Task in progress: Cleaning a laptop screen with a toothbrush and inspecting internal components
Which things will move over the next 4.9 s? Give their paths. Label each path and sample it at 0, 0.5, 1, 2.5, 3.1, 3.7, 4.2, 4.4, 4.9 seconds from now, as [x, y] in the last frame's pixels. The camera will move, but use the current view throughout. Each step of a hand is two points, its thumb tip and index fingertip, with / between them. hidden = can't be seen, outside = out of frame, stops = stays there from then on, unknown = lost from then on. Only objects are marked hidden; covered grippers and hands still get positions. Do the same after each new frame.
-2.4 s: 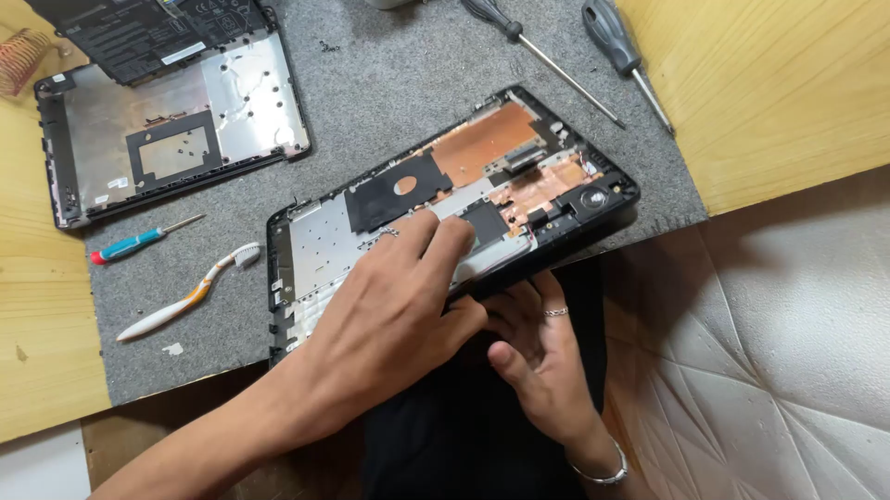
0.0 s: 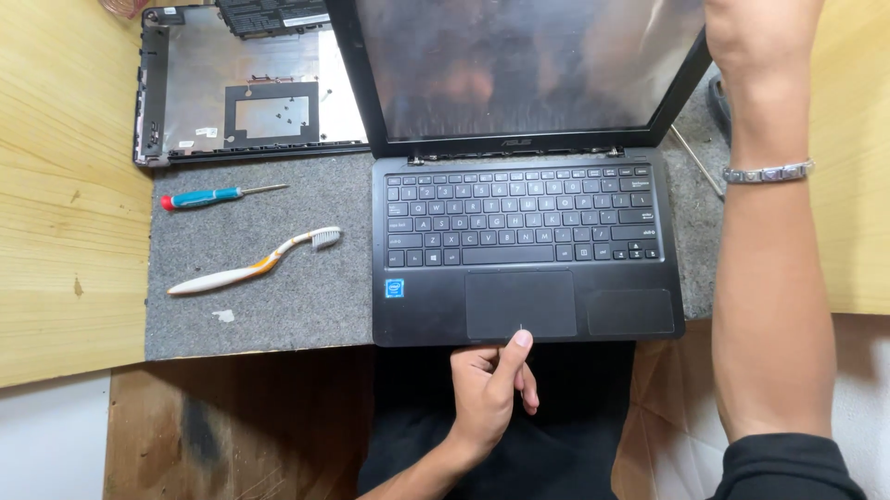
left hand: [526, 334]/[520, 393] [532, 337]/[525, 396] [579, 418]/[528, 417] [460, 207]/[471, 197] [452, 207]/[460, 195] [463, 231]/[473, 209] [466, 227]/[471, 202] [455, 218]/[459, 205] [278, 232]/[285, 223]

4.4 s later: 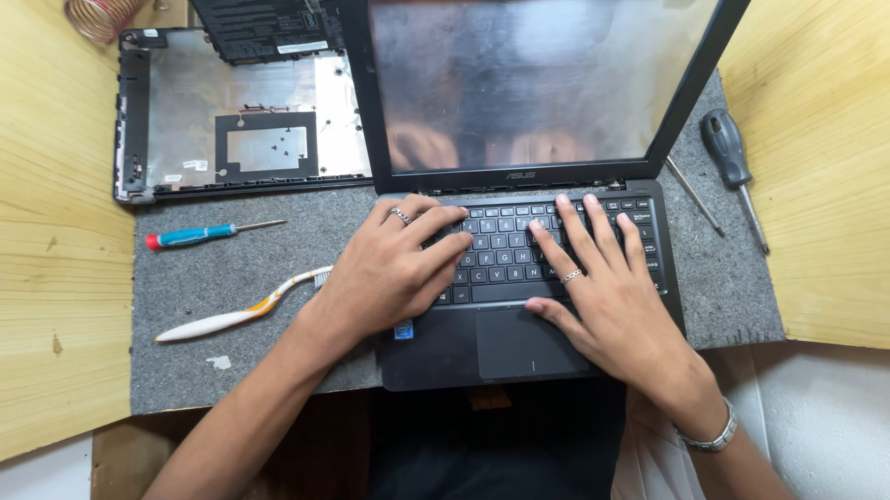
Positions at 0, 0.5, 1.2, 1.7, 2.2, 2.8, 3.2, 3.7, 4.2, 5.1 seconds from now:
black ASUS laptop: [521, 193] [521, 193] [524, 191] [528, 187] [529, 189] [530, 186] [534, 187] stops
white and orange toothbrush: [259, 307] [259, 307] [318, 249] [411, 45] outside [221, 42] outside [633, 36] [639, 68] [589, 136]
left hand: [461, 253]/[464, 239] [278, 273]/[285, 263] [333, 260]/[325, 240] [393, 58]/[403, 68] outside/[554, 18] [225, 41]/[238, 67] outside [589, 65]/[639, 27] [609, 85]/[658, 68] [579, 135]/[617, 127]
right hand: [527, 302]/[537, 221] [603, 217]/[595, 190] [750, 0]/outside [753, 3]/outside [764, 4]/[720, 19] [756, 7]/[715, 25] [773, 7]/[717, 13] [766, 9]/[719, 16] [786, 17]/[724, 45] [793, 18]/[713, 6]

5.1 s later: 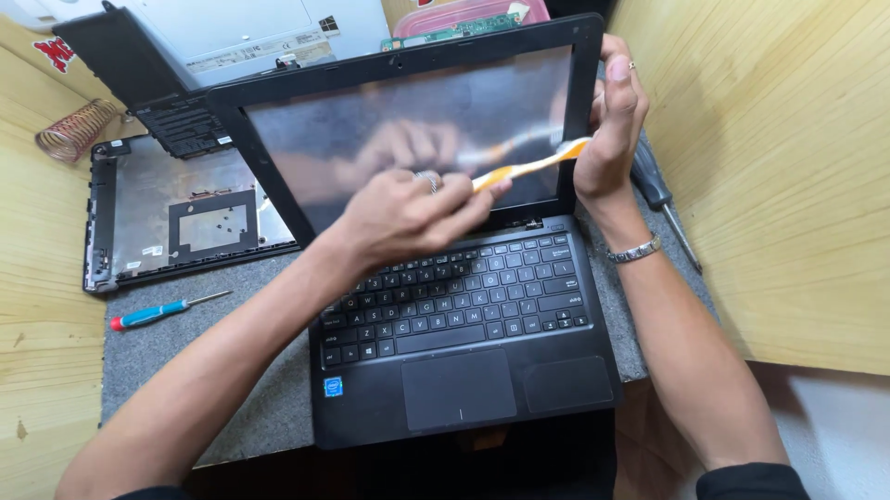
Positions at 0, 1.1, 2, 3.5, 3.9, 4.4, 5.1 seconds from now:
white and orange toothbrush: [484, 182] [307, 263] [378, 261] [327, 255] [250, 278] [402, 243] [374, 249]
left hand: [473, 182]/[503, 172] [292, 282]/[319, 262] [338, 275]/[385, 261] [313, 270]/[329, 258] [242, 291]/[253, 278] [380, 263]/[398, 240] [348, 268]/[369, 246]
right hand: [622, 61]/[566, 55] [598, 60]/[594, 100] [596, 61]/[593, 102] [599, 54]/[579, 65] [607, 58]/[601, 84] [604, 58]/[591, 81] [598, 57]/[579, 71]

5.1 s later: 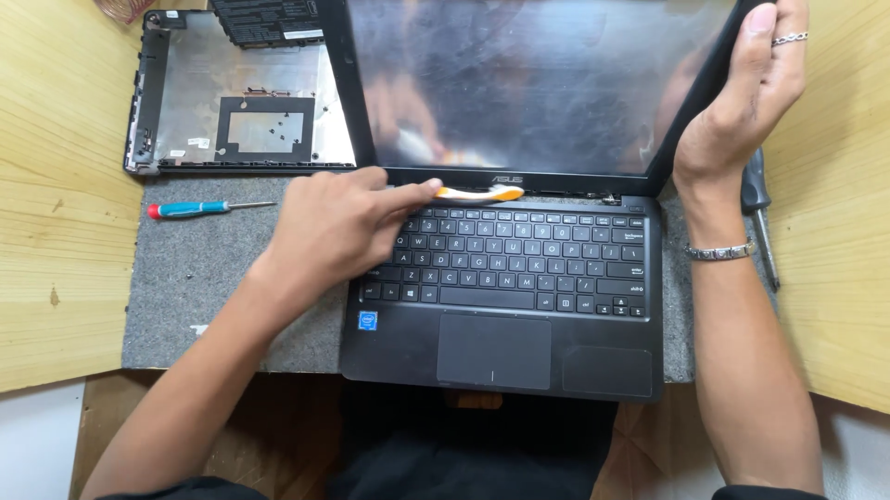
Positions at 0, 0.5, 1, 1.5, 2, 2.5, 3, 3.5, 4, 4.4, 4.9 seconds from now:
black ASUS laptop: [506, 189] [505, 191] [509, 193] [512, 195] [514, 195] [521, 192] [519, 170] [509, 182] [511, 189] [514, 193] [530, 196]
white and orange toothbrush: [434, 192] [374, 204] [345, 202] [501, 210] [416, 204] [398, 160] [419, 191] [458, 191] [361, 166] [511, 190] [422, 177]
left hand: [403, 206]/[428, 188] [358, 213]/[373, 197] [330, 212]/[348, 200] [485, 215]/[491, 208] [397, 214]/[416, 198] [389, 171]/[397, 148] [398, 193]/[413, 177] [433, 200]/[456, 180] [351, 161]/[363, 148] [482, 193]/[509, 177] [402, 179]/[429, 165]
right hand: [770, 17]/[731, 32] [770, 15]/[735, 42] [768, 18]/[732, 24] [757, 23]/[723, 68] [754, 26]/[730, 81] [780, 29]/[727, 66] [858, 37]/[808, 52] [784, 29]/[753, 29] [764, 26]/[734, 63] [767, 24]/[727, 67] [772, 26]/[725, 63]

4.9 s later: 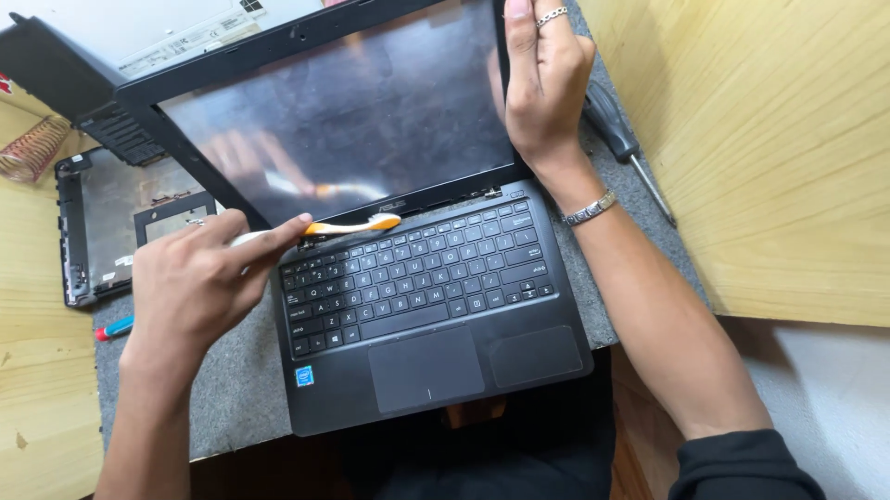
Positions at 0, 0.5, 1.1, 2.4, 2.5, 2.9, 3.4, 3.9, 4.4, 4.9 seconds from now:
white and orange toothbrush: [307, 229] [424, 201] [425, 204] [353, 220] [305, 239] [306, 160] [323, 84] [425, 147] [395, 111] [410, 96]
left hand: [289, 237]/[309, 216] [377, 228]/[420, 187] [394, 237]/[422, 190] [320, 247]/[348, 210] [282, 263]/[299, 230] [266, 208]/[307, 167] [302, 149]/[340, 101] [370, 149]/[417, 123] [346, 145]/[397, 106] [341, 118]/[399, 70]
right hand: [526, 4]/[517, 44] [524, 7]/[539, 64] [518, 10]/[529, 76] [511, 1]/[536, 41] outside/[512, 25] outside/[536, 37] outside/[532, 37] outside/[525, 48] [501, 6]/[485, 30] outside/[477, 9]

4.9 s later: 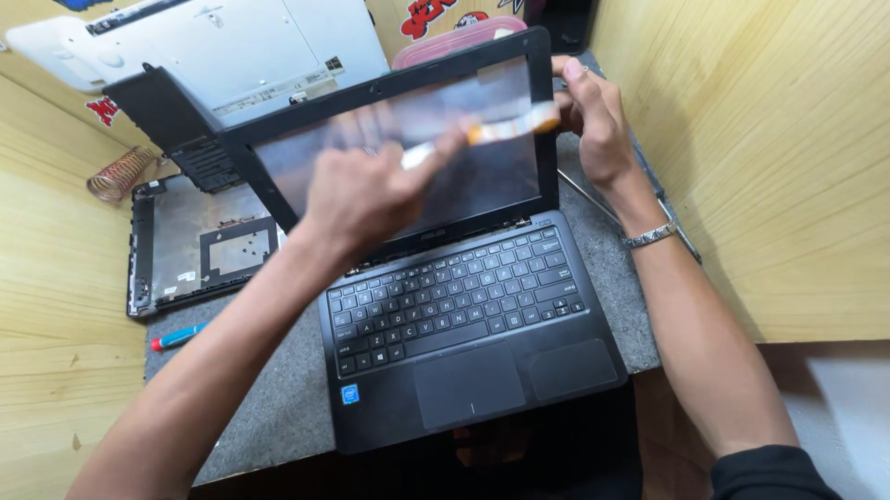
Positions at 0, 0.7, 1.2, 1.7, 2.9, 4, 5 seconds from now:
white and orange toothbrush: [466, 136] [441, 168] [440, 203] [340, 122] [377, 182] [346, 232] [361, 247]
left hand: [405, 153]/[460, 115] [382, 191]/[428, 158] [381, 207]/[428, 180] [332, 170]/[353, 136] [318, 209]/[359, 175] [284, 228]/[334, 213] [301, 244]/[334, 220]
right hand: [576, 60]/[524, 71] [548, 71]/[524, 85] [547, 73]/[523, 80] [548, 70]/[540, 93] [548, 71]/[557, 101] [558, 67]/[580, 104] [558, 70]/[583, 106]

